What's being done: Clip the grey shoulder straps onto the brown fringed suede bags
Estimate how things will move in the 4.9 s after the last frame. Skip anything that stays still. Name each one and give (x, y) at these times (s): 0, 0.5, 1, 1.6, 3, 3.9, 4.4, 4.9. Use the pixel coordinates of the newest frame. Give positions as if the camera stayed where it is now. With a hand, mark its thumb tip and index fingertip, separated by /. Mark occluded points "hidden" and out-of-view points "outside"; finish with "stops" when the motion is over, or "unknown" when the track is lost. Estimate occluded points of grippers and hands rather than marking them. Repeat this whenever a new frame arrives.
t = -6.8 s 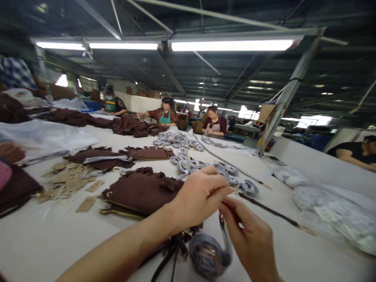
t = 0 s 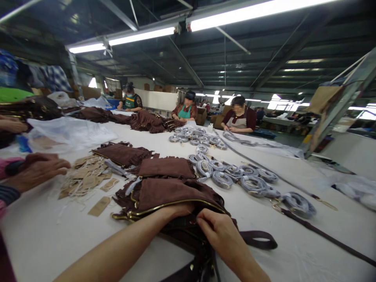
coiled grey shoulder strap: (214, 266) (219, 274) (219, 268) (210, 259) (210, 267) (208, 260) stops
brown fringed suede bag: (173, 197) (174, 198) (171, 196) (165, 196) stops
right hand: (200, 216)/(199, 226) (208, 212)/(208, 218) (202, 211)/(197, 211) (210, 233)/(203, 220) (209, 214)/(213, 211) (203, 215)/(203, 219) (205, 216)/(204, 221) (203, 216)/(203, 225)

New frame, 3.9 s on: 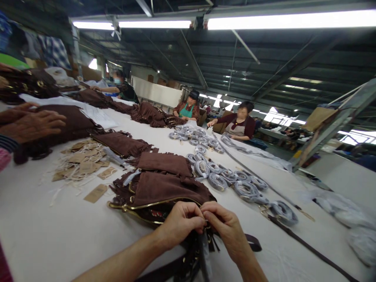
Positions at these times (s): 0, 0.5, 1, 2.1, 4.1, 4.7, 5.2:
brown fringed suede bag: (167, 192) (167, 192) (167, 192) (168, 192) (170, 203) (165, 198) (169, 202)
left hand: (204, 223)/(203, 225) (197, 215)/(198, 220) (194, 215)/(196, 221) (195, 212)/(195, 220) (159, 190)/(158, 195) (122, 200)/(134, 199) (111, 236)/(124, 225)
right hand: (203, 212)/(202, 217) (203, 214)/(202, 218) (202, 214)/(201, 222) (202, 211)/(202, 222) (190, 221)/(187, 229) (166, 204)/(162, 206) (129, 235)/(125, 233)

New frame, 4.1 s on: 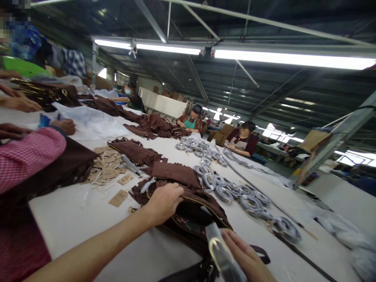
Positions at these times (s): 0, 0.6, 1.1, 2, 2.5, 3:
left hand: (181, 197)/(180, 202) (150, 204)/(159, 204) (145, 236)/(154, 227) (155, 235)/(151, 241) (144, 212)/(141, 219) (149, 207)/(151, 210)
right hand: (213, 226)/(208, 234) (187, 211)/(182, 213) (157, 237)/(153, 234) (150, 242)/(155, 238) (206, 228)/(202, 233) (232, 231)/(224, 227)

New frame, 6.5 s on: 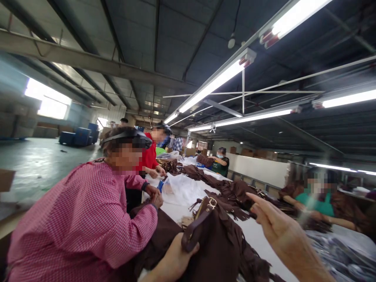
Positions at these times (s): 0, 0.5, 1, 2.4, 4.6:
brown fringed suede bag: (217, 243) (208, 243) (198, 217) (243, 241) (243, 241)
left hand: (202, 243)/(201, 241) (201, 207)/(201, 207) (216, 230)/(217, 221) unknown
right hand: (254, 208)/(244, 195) (262, 220)/(248, 219) unknown

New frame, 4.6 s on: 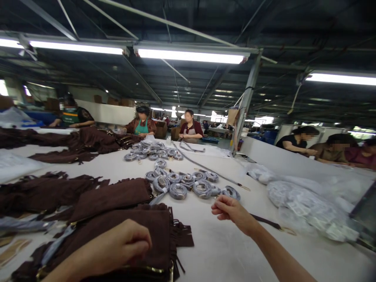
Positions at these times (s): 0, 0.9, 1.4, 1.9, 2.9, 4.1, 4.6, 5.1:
brown fringed suede bag: (126, 239) (126, 239) (126, 239) (126, 239) (126, 239) (143, 239) stops
coiled grey shoulder strap: (178, 190) (174, 198) (161, 199) (148, 229) outside hidden hidden hidden
left hand: (148, 239)/(149, 251) (168, 204)/(171, 203) (185, 196)/(185, 198) (170, 179)/(172, 189) (144, 224)/(156, 220) (95, 243)/(97, 248) (118, 279)/(127, 277) (113, 266)/(136, 235)
right hand: (213, 203)/(215, 208) (219, 208)/(216, 198) (209, 211)/(208, 213) (185, 197)/(191, 205) (139, 219)/(150, 226) outside (139, 268)/outside (148, 271)/outside

